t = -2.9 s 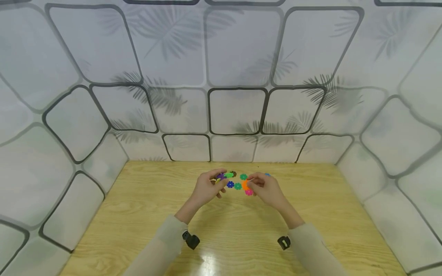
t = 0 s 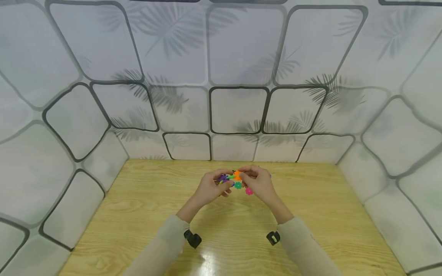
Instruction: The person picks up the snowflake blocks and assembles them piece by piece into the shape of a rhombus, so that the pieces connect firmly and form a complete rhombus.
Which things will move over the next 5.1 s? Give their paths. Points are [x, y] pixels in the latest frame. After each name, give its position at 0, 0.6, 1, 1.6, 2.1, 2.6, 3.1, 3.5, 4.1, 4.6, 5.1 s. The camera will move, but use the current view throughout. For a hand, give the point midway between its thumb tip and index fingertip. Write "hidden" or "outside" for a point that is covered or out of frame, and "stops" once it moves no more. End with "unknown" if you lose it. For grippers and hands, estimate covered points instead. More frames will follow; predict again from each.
pink snowflake block: [249, 191] [249, 191] [249, 191] [249, 191] [249, 191] [249, 191] [251, 192] [251, 187] [245, 179] [240, 176] [240, 176]
right hand: [239, 172] [236, 174] [241, 175] [249, 187] [249, 190] [248, 190] [250, 192] [251, 186] [244, 179] [240, 176] [239, 175]

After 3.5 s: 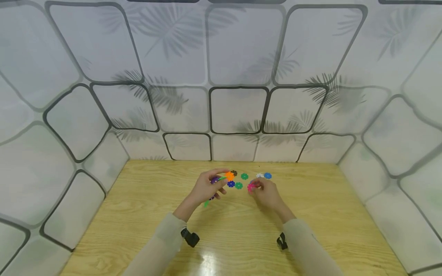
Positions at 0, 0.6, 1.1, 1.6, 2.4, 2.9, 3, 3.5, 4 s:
chain of purple, green and yellow snowflake blocks: [215, 181] [215, 182] [215, 181] [216, 182] [216, 182] [218, 183] [219, 183] [217, 184] [210, 199]
pink snowflake block: [251, 187] [245, 178] [240, 176] [240, 176] [240, 175] [241, 175] [241, 175] [237, 176] [232, 174]
right hand: [251, 186] [245, 179] [240, 176] [240, 175] [239, 174] [239, 174] [240, 174] [237, 177] [243, 175]

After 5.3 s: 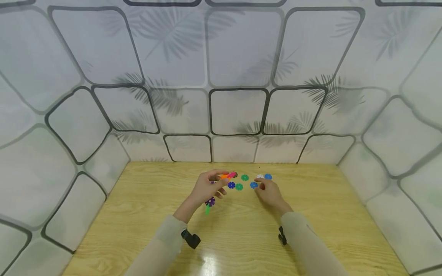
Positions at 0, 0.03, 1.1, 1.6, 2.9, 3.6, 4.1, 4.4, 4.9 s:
light blue snowflake block: [253, 186] [253, 186] [256, 187] [251, 183] [240, 173] [239, 172] stops
right hand: [255, 184] [255, 184] [257, 185] [253, 181] [242, 170] stops

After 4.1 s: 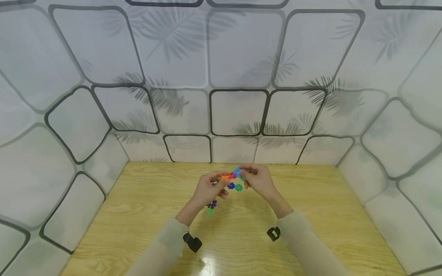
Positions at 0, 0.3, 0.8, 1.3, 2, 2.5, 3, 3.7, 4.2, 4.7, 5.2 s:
orange snowflake block: [225, 177] [224, 177] [224, 178] [226, 179] [225, 188] [221, 183] [220, 182] [219, 182] [219, 183] [223, 184] [222, 184]
light blue snowflake block: [238, 172] [238, 173] [237, 174] [237, 174] [234, 178] [233, 177] [231, 176] [231, 176] [230, 175] [230, 173] [227, 171]
left hand: [230, 177] [230, 177] [230, 178] [232, 178] [234, 176] [232, 176] [231, 175] [230, 175] [230, 174] [228, 168] [226, 169]
right hand: [239, 169] [238, 170] [239, 171] [239, 171] [236, 174] [246, 172] [262, 176] [268, 187] stops

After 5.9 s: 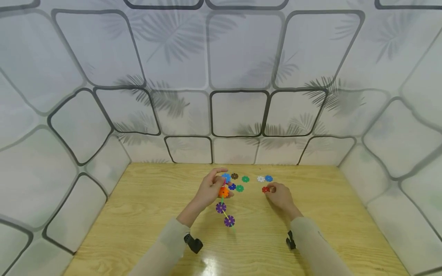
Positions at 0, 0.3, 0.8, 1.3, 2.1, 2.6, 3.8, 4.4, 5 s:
chain of purple, green and yellow snowflake blocks: [225, 214] [227, 213] [230, 212] [231, 212] [232, 212] [234, 213] [239, 213] [250, 210] [249, 206]
orange snowflake block: [224, 192] [223, 192] [224, 190] [224, 190] [226, 191] [229, 191] [231, 192] stops
red snowflake block: [266, 189] [266, 190] [264, 191] [253, 184] [243, 181] [236, 182] [235, 181] stops
right hand: [266, 190] [266, 190] [265, 191] [255, 185] [245, 183] [239, 184] [236, 185] [236, 184] [247, 176]

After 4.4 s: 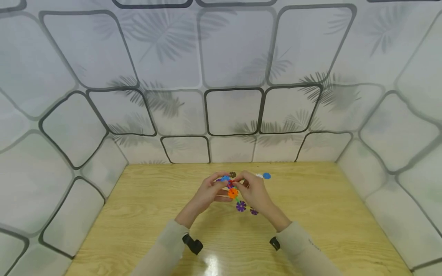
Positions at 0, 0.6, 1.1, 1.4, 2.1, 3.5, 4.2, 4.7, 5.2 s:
light blue snowflake block: [267, 176] [267, 176] [267, 176] [267, 176] [267, 176] [266, 180] [255, 174] [245, 174] [241, 176]
right hand: [233, 183] [244, 175] [258, 175] [265, 176] [268, 177] [266, 179] [254, 173] [245, 173] [241, 174]

